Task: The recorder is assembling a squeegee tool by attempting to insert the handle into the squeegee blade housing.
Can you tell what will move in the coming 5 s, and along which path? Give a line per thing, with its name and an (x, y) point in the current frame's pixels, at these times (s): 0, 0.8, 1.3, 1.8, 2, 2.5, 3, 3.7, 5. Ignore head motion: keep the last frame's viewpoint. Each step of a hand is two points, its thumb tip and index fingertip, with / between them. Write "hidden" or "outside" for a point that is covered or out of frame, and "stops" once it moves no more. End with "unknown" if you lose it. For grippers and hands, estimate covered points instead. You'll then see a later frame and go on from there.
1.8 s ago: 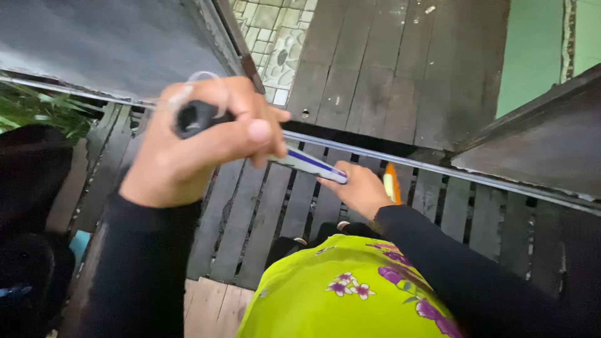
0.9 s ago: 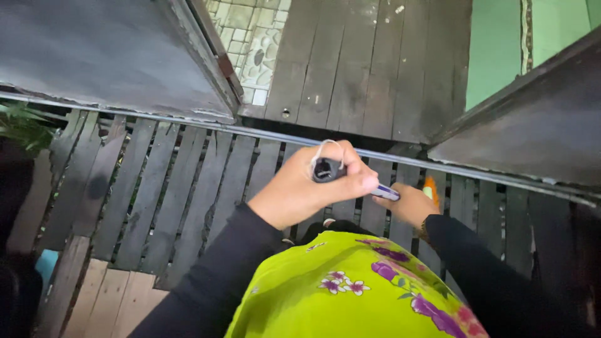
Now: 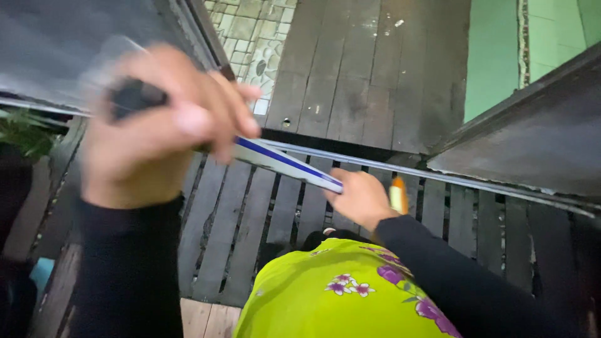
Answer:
orange-bristled broom with blue-striped handle: (305, 173) (324, 168) (357, 171) (391, 197) (389, 167) (455, 165) (399, 138) (221, 101) (126, 109)
left hand: (193, 118)/(193, 131) (273, 124)/(263, 135) (306, 109)/(298, 118) (395, 124)/(390, 133) (403, 73)/(395, 83) (481, 111)/(472, 115) (401, 85)/(393, 93) outside/(82, 3) outside
right hand: (325, 192)/(332, 188) (322, 181)/(334, 184) (358, 188)/(372, 191) (380, 219)/(389, 232) (374, 193)/(375, 201) (437, 187)/(445, 193) (391, 163)/(395, 161) (254, 144)/(256, 143) (192, 148)/(208, 147)

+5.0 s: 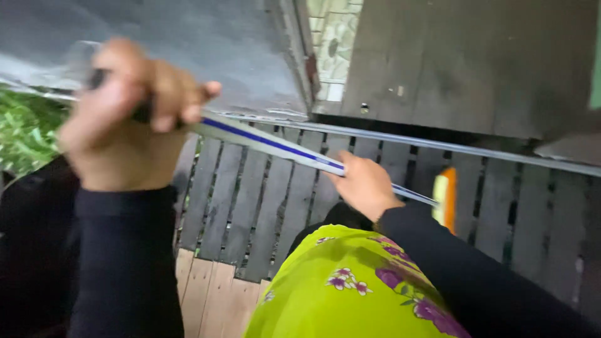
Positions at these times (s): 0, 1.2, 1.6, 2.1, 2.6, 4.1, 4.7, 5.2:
orange-bristled broom with blue-striped handle: (296, 153) (476, 193) (480, 197) (346, 163) (457, 174) (512, 170) (586, 158) (596, 166)
left hand: (119, 86)/(132, 110) (476, 149)/(443, 155) (486, 213)/(468, 206) (253, 107)/(265, 133) (462, 152)/(461, 157) outside outside outside
right hand: (326, 173)/(340, 169) (467, 204)/(471, 200) (471, 199)/(482, 196) (348, 169)/(361, 169) (446, 180)/(454, 178) (462, 184)/(467, 185) (528, 181)/(522, 179) (529, 185)/(523, 180)

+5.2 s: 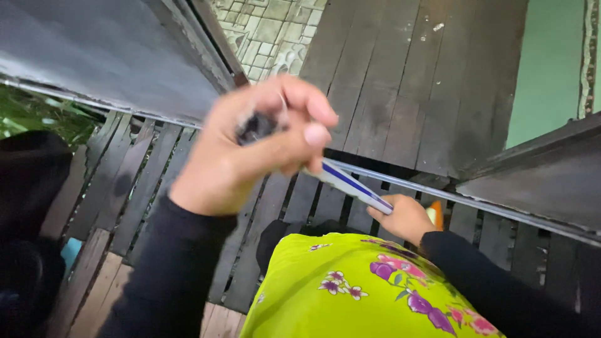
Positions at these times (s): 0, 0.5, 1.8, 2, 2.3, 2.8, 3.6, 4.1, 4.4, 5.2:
orange-bristled broom with blue-striped handle: (362, 192) (267, 190) (333, 192) (330, 201) (320, 195) (211, 144) (259, 179) (226, 160) (155, 165) (350, 227)
left hand: (316, 135)/(323, 122) (7, 109)/(72, 80) (255, 159)/(266, 152) (248, 180)/(254, 175) (228, 165)/(237, 158) outside/(16, 36) (80, 152)/(113, 126) (74, 165)/(103, 143) outside (221, 253)/(247, 229)
right hand: (369, 211)/(372, 207) (304, 207)/(311, 209) (350, 210)/(364, 208) (348, 217)/(364, 213) (342, 211)/(356, 210) (259, 175)/(274, 175) (308, 201)/(324, 198) (300, 197)/(310, 192) (220, 179)/(234, 176) (366, 228)/(379, 221)

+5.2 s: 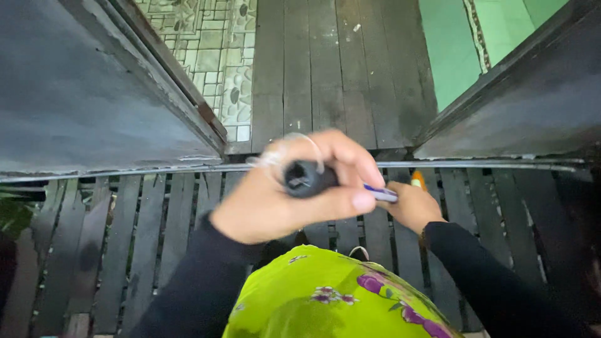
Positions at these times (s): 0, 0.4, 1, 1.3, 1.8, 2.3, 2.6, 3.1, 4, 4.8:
orange-bristled broom with blue-striped handle: (383, 194) (326, 185) (220, 200) (314, 191) (273, 167) (157, 167) (279, 174) (244, 164) (314, 196) (191, 185)
left hand: (366, 205)/(373, 187) (378, 226)/(375, 219) (28, 223)/(18, 173) (244, 182)/(243, 175) (194, 132)/(200, 120) outside (181, 168)/(181, 158) (157, 134)/(148, 129) (241, 197)/(236, 195) outside
right hand: (377, 202)/(384, 194) (358, 208)/(359, 195) (270, 213)/(279, 200) (334, 202)/(347, 196) (297, 184)/(306, 178) (224, 191)/(237, 187) (312, 190)/(328, 185) (269, 181)/(279, 167) (338, 203)/(350, 197) (231, 199)/(248, 199)

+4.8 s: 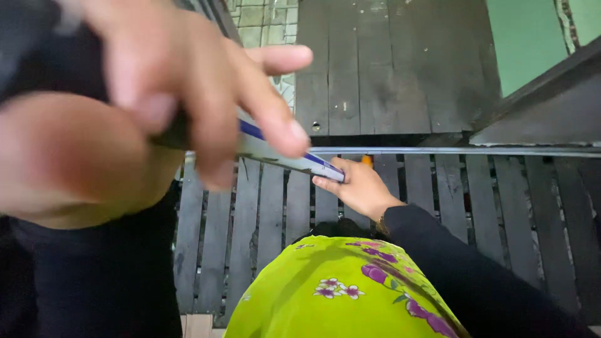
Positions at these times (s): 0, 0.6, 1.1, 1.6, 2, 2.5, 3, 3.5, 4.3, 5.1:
orange-bristled broom with blue-striped handle: (315, 165) (432, 186) (307, 162) (391, 163) (407, 177) (381, 169) (588, 170) outside outside outside
left hand: (133, 133)/(142, 117) (422, 190)/(400, 182) (160, 104)/(178, 94) (341, 136)/(322, 132) (387, 177)/(373, 171) (434, 167)/(361, 149) outside outside outside outside
right hand: (316, 182)/(330, 183) (414, 197)/(425, 192) (317, 190)/(335, 191) (394, 179)/(407, 175) (403, 186)/(417, 182) (371, 183)/(380, 180) (529, 193)/(540, 195) outside outside outside

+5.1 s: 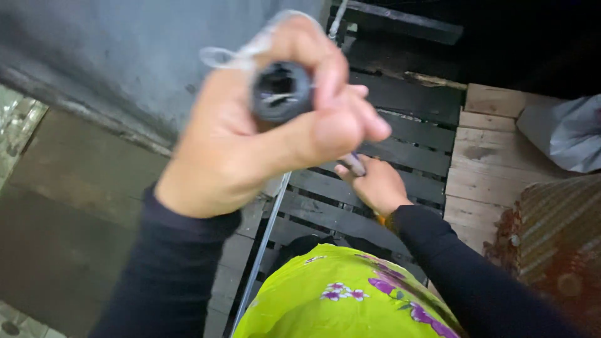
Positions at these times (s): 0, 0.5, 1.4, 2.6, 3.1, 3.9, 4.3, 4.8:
orange-bristled broom with blue-striped handle: (352, 163) (477, 142) (460, 33) (478, 7) (431, 84) (365, 68) (343, 83) (372, 89)
left hand: (347, 126)/(315, 119) (478, 119)/(454, 114) outside outside (445, 44)/(429, 47) (389, 71)/(372, 72) outside (397, 85)/(367, 95)
right hand: (338, 169)/(347, 166) (467, 162)/(476, 159) (425, 85)/(426, 79) (424, 66)/(426, 68) (428, 111)/(437, 97) (358, 94)/(357, 68) (319, 116)/(314, 101) (356, 108)/(361, 103)

